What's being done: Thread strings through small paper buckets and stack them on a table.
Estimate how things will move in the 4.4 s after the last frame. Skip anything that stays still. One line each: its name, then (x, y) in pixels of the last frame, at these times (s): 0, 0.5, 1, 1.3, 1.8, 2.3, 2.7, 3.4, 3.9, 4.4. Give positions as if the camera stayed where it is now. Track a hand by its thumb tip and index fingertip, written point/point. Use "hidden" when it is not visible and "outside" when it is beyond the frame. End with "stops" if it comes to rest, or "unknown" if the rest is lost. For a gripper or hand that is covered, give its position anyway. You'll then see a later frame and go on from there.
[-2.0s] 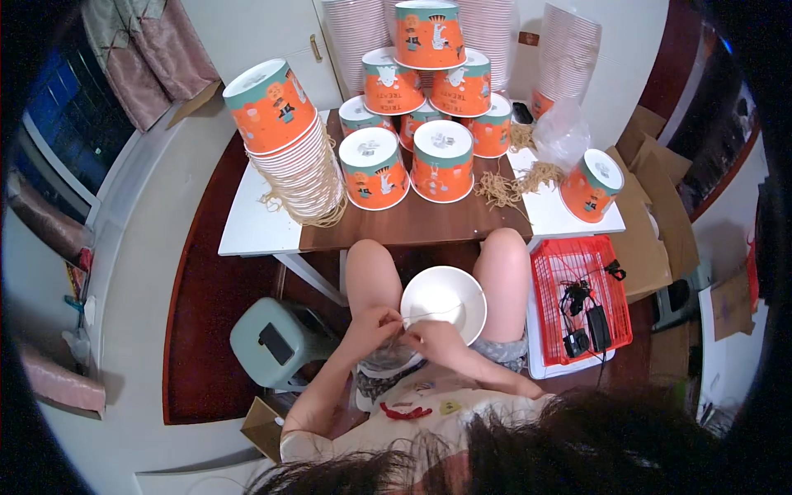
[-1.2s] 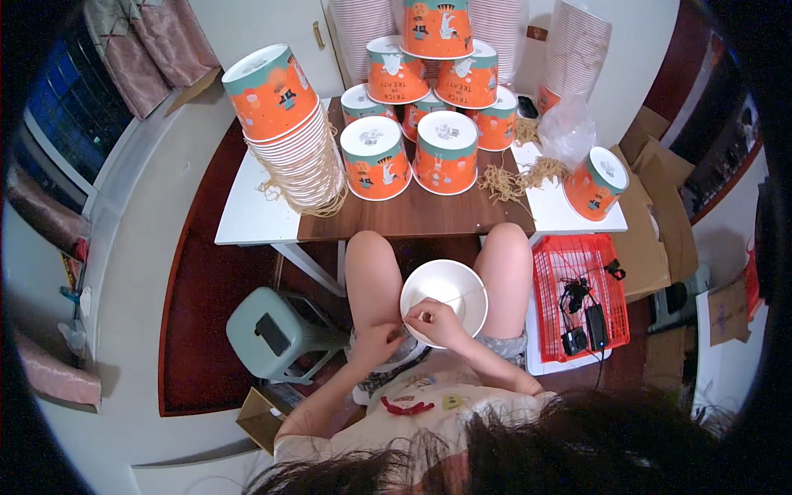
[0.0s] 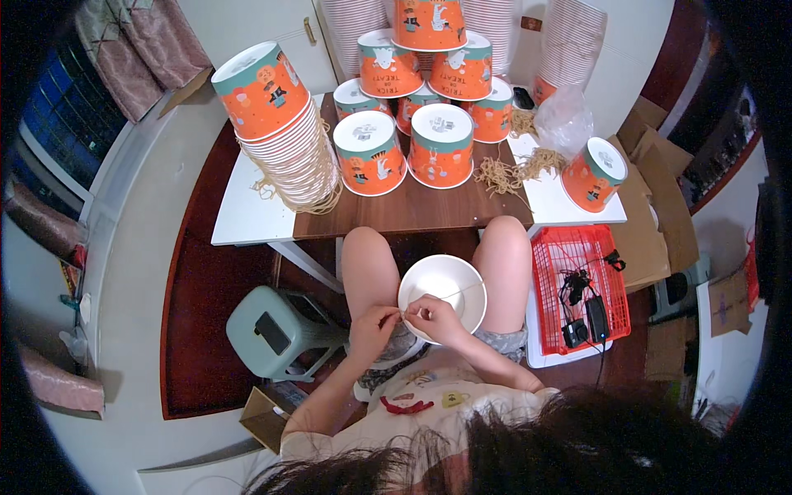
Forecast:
tan twine string: (445, 295) (445, 296) (445, 296) (409, 318) (409, 314) (408, 313) (404, 313) (395, 311) (408, 311) (424, 303)
left hand: (396, 315)/(393, 308) (398, 317)/(398, 312) (398, 315)/(403, 318) (398, 314)/(404, 318) (399, 320)/(404, 318) (401, 316)/(401, 313) (396, 312)/(395, 308) (372, 305)/(371, 304) (384, 319)/(385, 314) (421, 306)/(416, 301)
right hand: (408, 317)/(409, 315) (406, 317)/(409, 314) (410, 322)/(411, 314) (411, 322)/(411, 315) (412, 314)/(414, 311) (408, 315)/(410, 312) (409, 316)/(409, 313) (417, 317)/(419, 313) (426, 312)/(426, 303) (432, 301)/(430, 292)

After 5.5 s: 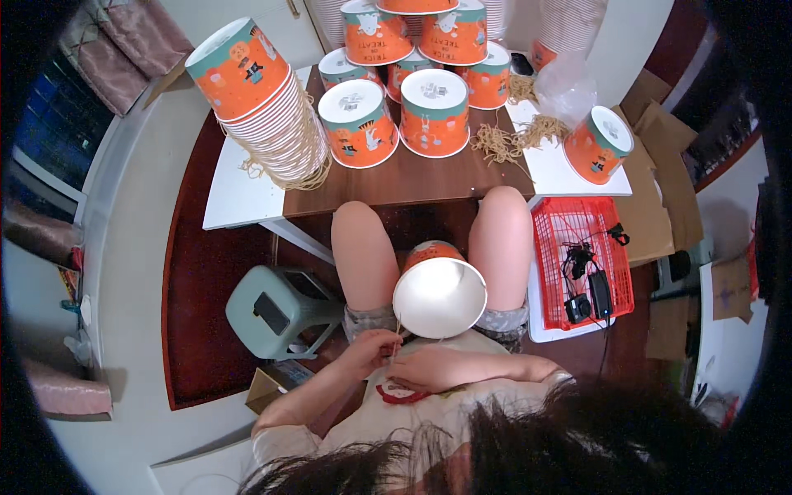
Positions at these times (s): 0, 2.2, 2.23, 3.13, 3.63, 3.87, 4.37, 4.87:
orange paper bucket: (439, 291) outside outside (243, 59) (243, 67) stops
orange paper bucket: (358, 124) (358, 124) (358, 124) (358, 124) (358, 124) (358, 124) (361, 120) (424, 243)
tan twine string: (397, 337) (186, 88) (187, 85) hidden hidden hidden hidden hidden
left hand: (395, 336)/(400, 340) (144, 56)/(138, 55) (147, 56)/(143, 54) (224, 34)/(210, 21) (254, 42)/(245, 36) (254, 48)/(240, 33) (353, 137)/(347, 130) (355, 220)/(353, 216)
right hand: (401, 386)/(393, 378) (241, 119)/(232, 112) (241, 114)/(232, 107) (290, 165)/(277, 151) (330, 114)/(313, 99) (394, 73)/(394, 56) (488, 159)/(488, 146) (477, 228)/(482, 181)

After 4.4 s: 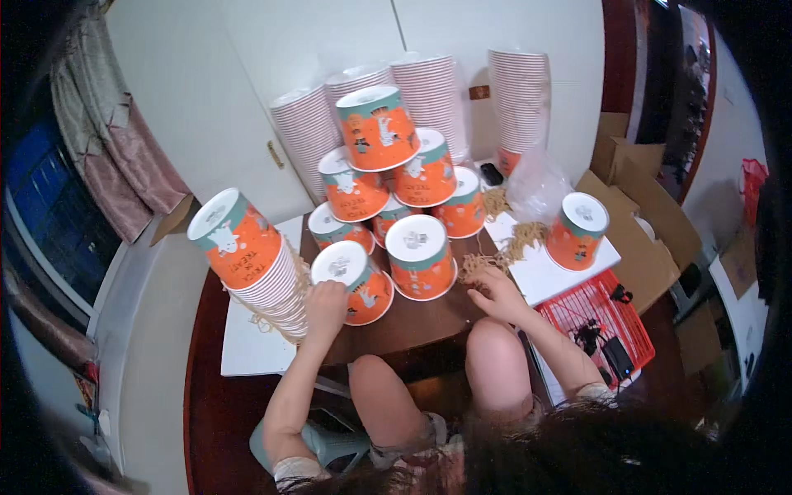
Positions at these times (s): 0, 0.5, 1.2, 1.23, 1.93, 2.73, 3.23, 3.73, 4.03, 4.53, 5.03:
orange paper bucket: (353, 282) (427, 389) (452, 407) (451, 406) (450, 410) (444, 409) (448, 406) (442, 395) (451, 413) stops
tan twine string: hidden hidden (510, 283) (508, 282) (482, 189) (479, 344) (447, 417) (462, 395) (454, 405) stops
left hand: (348, 297)/(342, 291) (363, 374)/(360, 371) (416, 400)/(411, 384) (417, 400)/(411, 383) (410, 405)/(396, 387) (396, 416)/(395, 407) (407, 421)/(402, 414) (410, 428)/(403, 415) (453, 450)/(453, 438) (405, 445)/(406, 443) (397, 430)/(396, 426)
right hand: (472, 294)/(470, 281) (470, 365)/(467, 324) (518, 303)/(523, 296) (520, 299)/(526, 291) (486, 93)/(482, 93) (456, 411)/(448, 409) (441, 424)/(436, 419) (459, 405)/(459, 396) (446, 415)/(444, 410) (422, 419)/(421, 415) (417, 422)/(417, 419)

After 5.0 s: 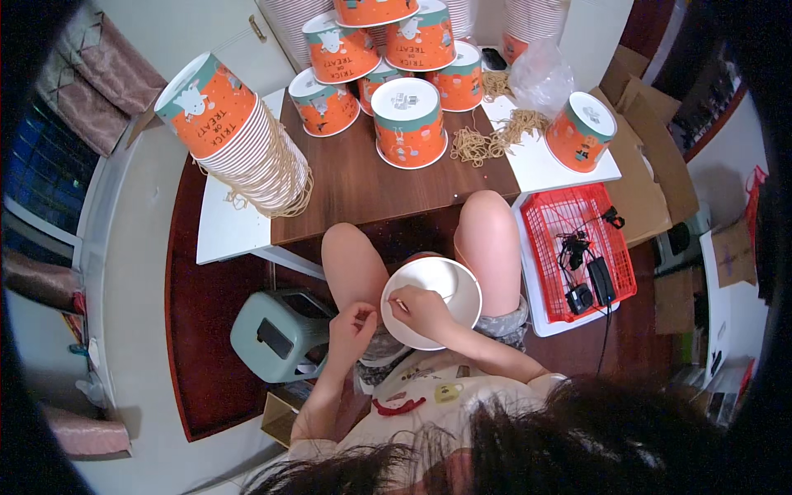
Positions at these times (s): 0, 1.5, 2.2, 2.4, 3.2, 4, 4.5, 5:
tan twine string: (439, 295) (453, 293) (402, 305) (395, 289) (401, 298) (414, 268) (428, 270) (432, 269)
left hand: (373, 314)/(371, 309) (371, 305)/(368, 297) (371, 304)/(371, 305) (387, 284)/(389, 279) (392, 294)/(396, 294) (381, 294)/(382, 295) (385, 298)/(380, 295) (385, 310)/(381, 303)
right hand: (394, 305)/(394, 301) (403, 339)/(399, 306) (409, 318)/(399, 290) (391, 294)/(394, 290) (397, 266)/(395, 262) (392, 331)/(393, 327) (391, 305)/(392, 300) (392, 303)/(395, 300)

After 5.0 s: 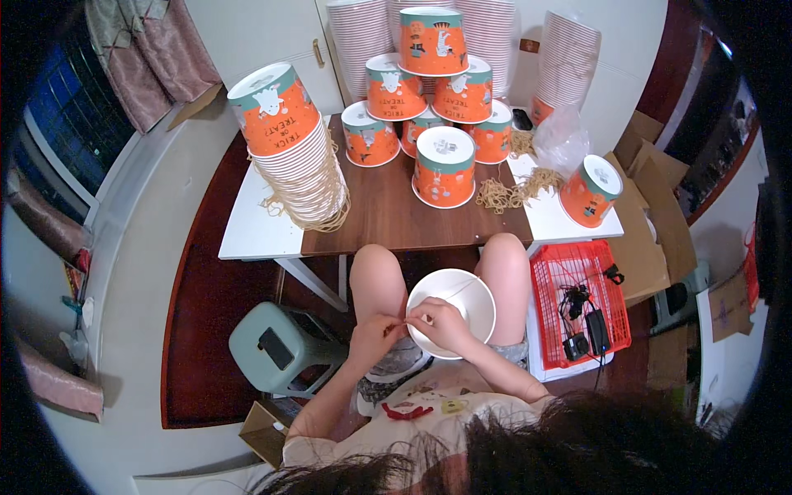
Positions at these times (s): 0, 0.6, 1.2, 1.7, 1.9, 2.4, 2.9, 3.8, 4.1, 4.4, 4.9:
tan twine string: (450, 296) (451, 297) (451, 297) (451, 297) (451, 297) (454, 298) (460, 292) (414, 316) (410, 318) (406, 316) (411, 304)
left hand: (401, 328)/(398, 322) (402, 323)/(405, 317) (408, 321)/(406, 314) (403, 318)/(402, 313) (403, 319)/(402, 317) (404, 318)/(409, 320) (403, 315)/(409, 316) (404, 312)/(404, 310) (398, 308)/(399, 309) (390, 304)/(392, 304) (407, 316)/(402, 304)

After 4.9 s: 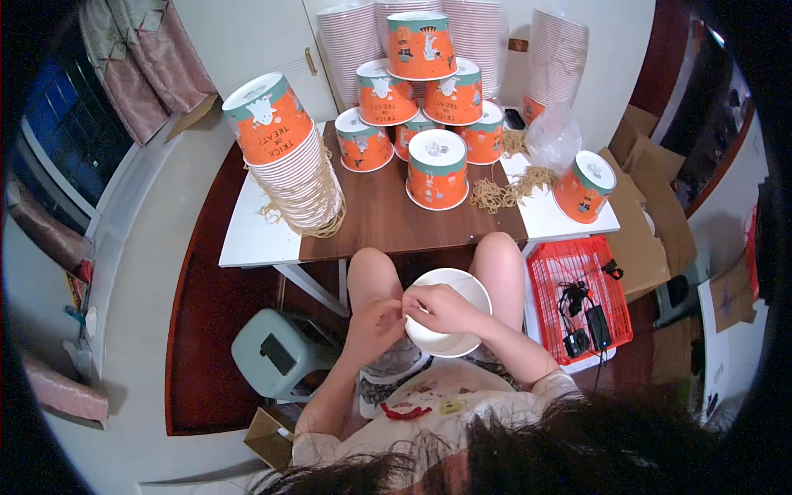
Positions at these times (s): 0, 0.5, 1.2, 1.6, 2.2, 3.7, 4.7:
tan twine string: (406, 306) (450, 336) (443, 274) (443, 274) (426, 316) (462, 303) (459, 300)
left hand: (402, 317)/(397, 306) (403, 312)/(397, 307) (400, 329)/(395, 316) (403, 322)/(399, 311) (402, 332)/(396, 319) (414, 365)/(413, 361) (412, 366)/(411, 353)
right hand: (410, 309)/(412, 306) (408, 303)/(401, 292) (389, 308)/(383, 299) (381, 310)/(376, 295) (419, 281)/(409, 275) (473, 338)/(481, 337) (425, 363)/(419, 352)

